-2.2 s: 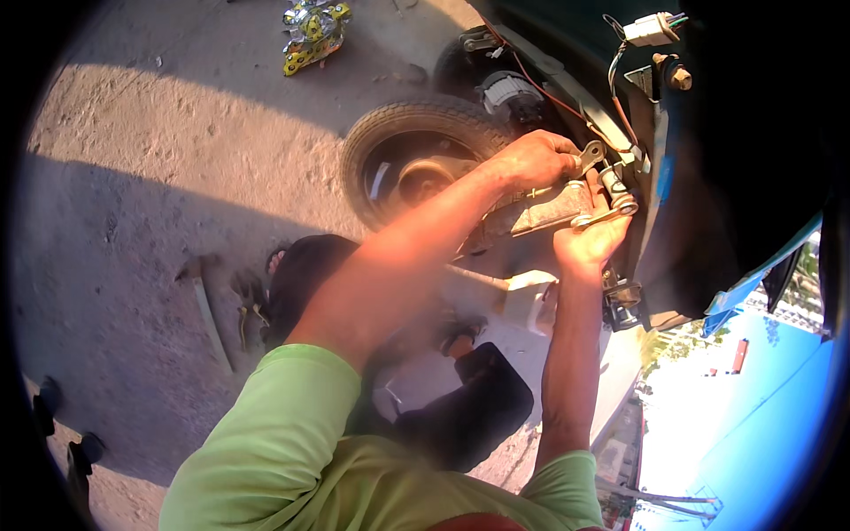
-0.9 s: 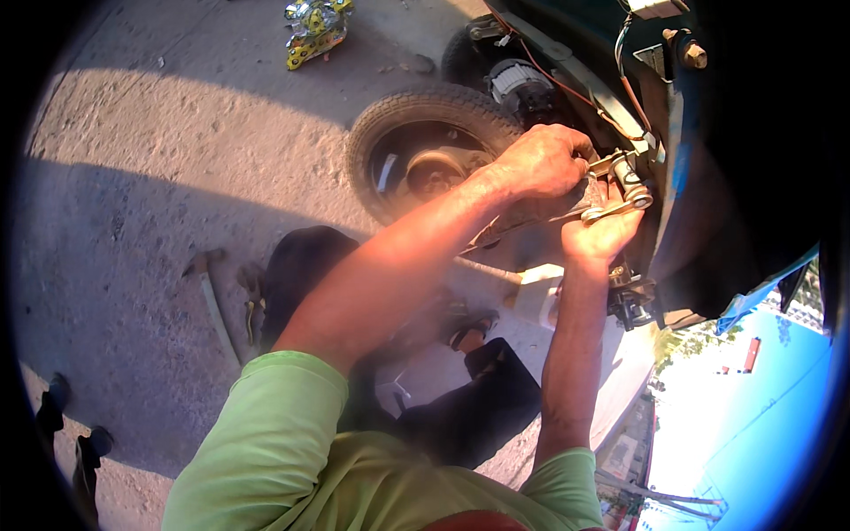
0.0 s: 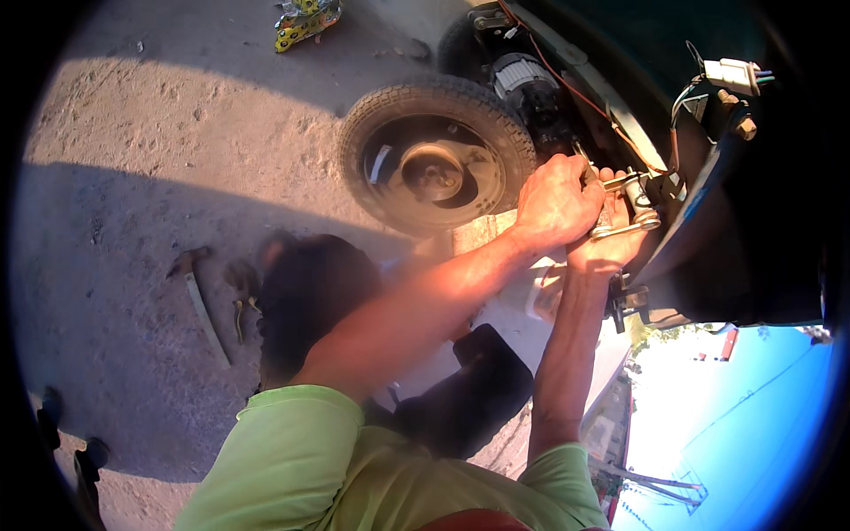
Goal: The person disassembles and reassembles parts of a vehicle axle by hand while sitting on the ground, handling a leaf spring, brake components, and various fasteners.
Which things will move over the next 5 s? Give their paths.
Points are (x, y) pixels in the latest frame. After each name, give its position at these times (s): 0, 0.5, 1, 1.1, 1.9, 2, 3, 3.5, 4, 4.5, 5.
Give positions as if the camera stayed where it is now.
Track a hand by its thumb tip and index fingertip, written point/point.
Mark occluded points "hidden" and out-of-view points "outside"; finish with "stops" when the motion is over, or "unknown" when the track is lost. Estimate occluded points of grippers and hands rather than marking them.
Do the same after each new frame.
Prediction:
rusty leaf spring: (458, 243) (451, 245) (448, 245) (447, 245) (486, 234) (490, 229) (471, 221) (472, 215) (470, 211) (483, 224) (487, 236)
metal spring shackle: (627, 204) (624, 206) (628, 209) (627, 209) (614, 198) (616, 195) (607, 185) (597, 180) (603, 180) hidden hidden
left hand: (593, 188)/(581, 187) (581, 153)/(577, 177) (586, 135)/(579, 170) (585, 132)/(576, 164) (544, 86)/(538, 112) (535, 93)/(524, 115) (542, 142)/(526, 152) (542, 153)/(524, 164) unknown
right hand: (655, 210)/(620, 172) (654, 210)/(626, 178) (654, 210)/(625, 180) (655, 209)/(625, 180) (637, 198)/(604, 163) (638, 196)/(607, 162) (629, 179)/(604, 152) (623, 181)/(598, 147) (622, 176)/(598, 140) (640, 173)/(612, 146) (482, 293)/(468, 276)

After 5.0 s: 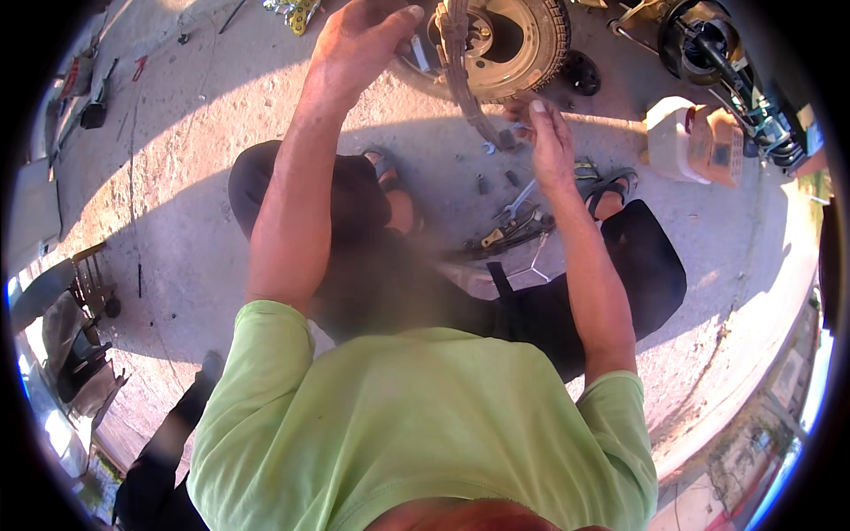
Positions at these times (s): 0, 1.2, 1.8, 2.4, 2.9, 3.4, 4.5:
small metal nut: hidden (475, 178) (479, 182) (457, 147) (486, 34) outside outside
left hand: (411, 11)/(409, 7) (414, 25)/(404, 20) (401, 32)/(395, 26) (446, 93)/(443, 72) (477, 44)/(479, 40) outside outside
right hand: (537, 103)/(519, 95) (476, 202)/(476, 185) (475, 183)/(480, 180) (462, 137)/(454, 141) (497, 26)/(480, 34) outside outside

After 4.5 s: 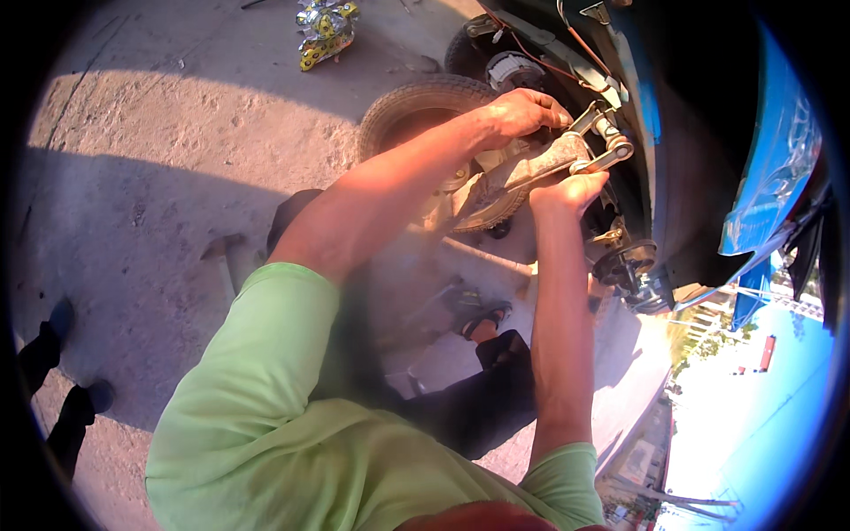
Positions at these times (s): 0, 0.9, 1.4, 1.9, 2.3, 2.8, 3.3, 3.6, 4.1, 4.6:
left hand: (566, 120)/(568, 125) (566, 127)/(569, 131) (574, 132)/(573, 135) (573, 130)/(576, 131) (576, 131)/(574, 134) (576, 125)/(579, 136) (563, 131)/(563, 141) (568, 124)/(566, 138) (565, 128)/(571, 136) (571, 131)/(574, 144)
right hand: (606, 156)/(581, 132) (633, 151)/(609, 131) (635, 157)/(608, 135) stops

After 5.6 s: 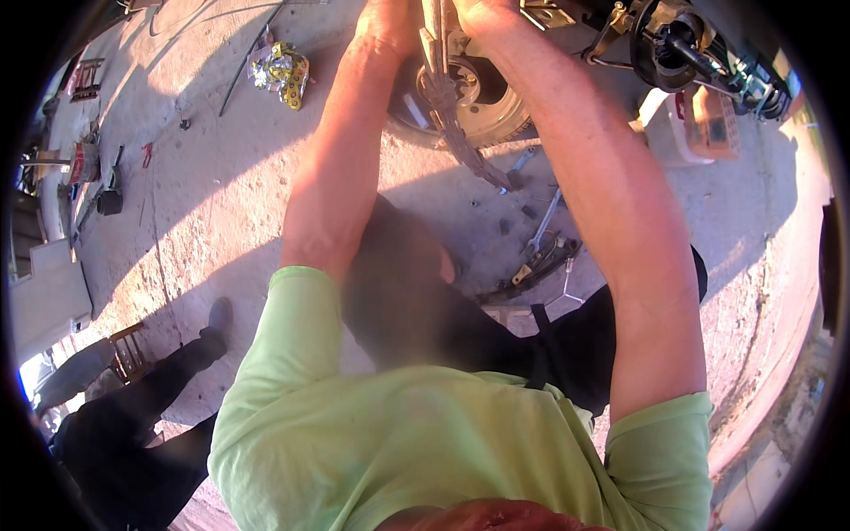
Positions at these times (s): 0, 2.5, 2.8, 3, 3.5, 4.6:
rusty leaf spring: (440, 88) hidden hidden (447, 89) (439, 90) (459, 89)

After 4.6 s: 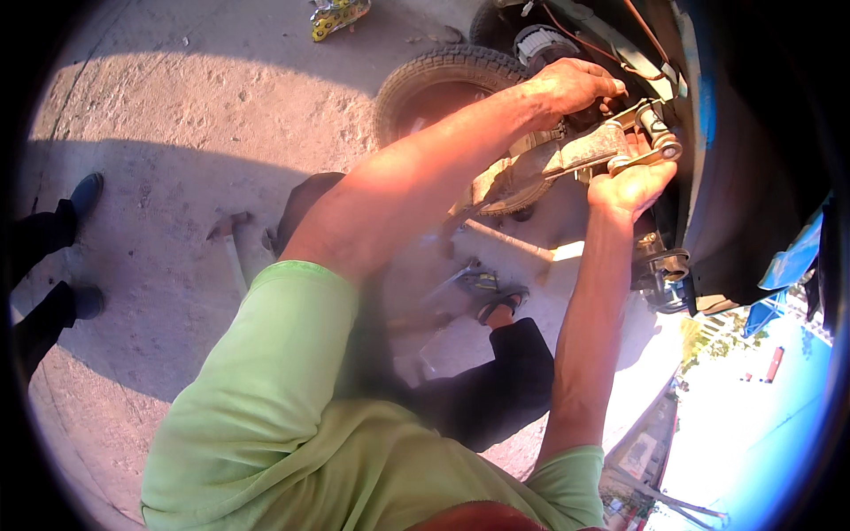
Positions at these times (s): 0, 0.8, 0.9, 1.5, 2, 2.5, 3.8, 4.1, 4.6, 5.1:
rusty leaf spring: (502, 179) (553, 177) (558, 179) (549, 178) (519, 179) (506, 173) (550, 188) (558, 192) (550, 191) (552, 186)
left hand: (620, 92)/(621, 100) (653, 107)/(659, 111) (649, 102)/(658, 108) (639, 90)/(645, 101) (613, 88)/(611, 101) (525, 129)/(520, 157) (538, 161)/(545, 185) (546, 170)/(555, 188) (534, 165)/(541, 186) (530, 161)/(540, 179)
right hand: (680, 148)/(653, 118) (700, 171)/(671, 119) (702, 174)/(671, 123) (703, 180)/(661, 120) (694, 172)/(651, 117) (682, 154)/(643, 111) (685, 154)/(641, 110) (687, 155)/(642, 112) (681, 147)/(640, 111) (674, 142)/(638, 110)

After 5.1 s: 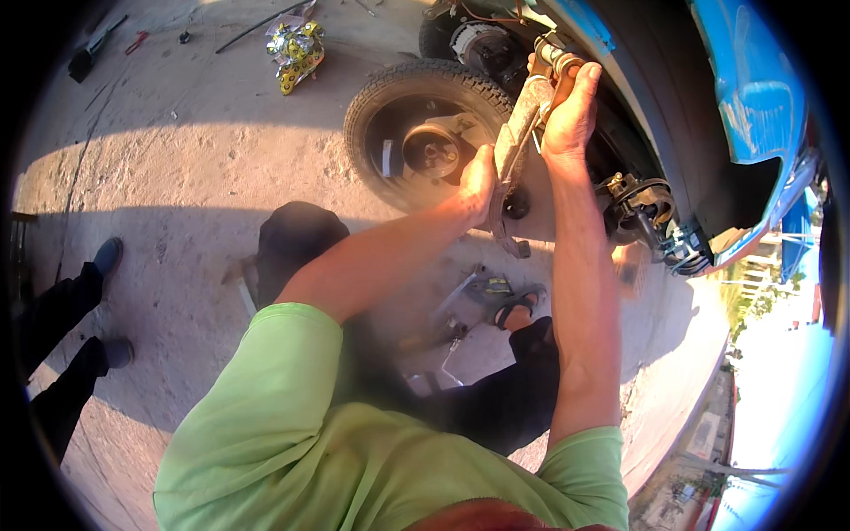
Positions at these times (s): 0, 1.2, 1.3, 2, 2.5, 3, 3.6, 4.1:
rusty leaf spring: (507, 162) (491, 157) (494, 158) (491, 150) (495, 161) (500, 137) (525, 154) (522, 152)
metal spring shackle: (556, 73) (566, 90) stops
right hand: (597, 70)/(557, 58) (535, 233)/(525, 229) (535, 230)/(525, 228) (568, 230)/(564, 226) (576, 226)/(574, 226) (594, 217)/(596, 211) (607, 208)/(608, 204) (609, 205)/(607, 194)

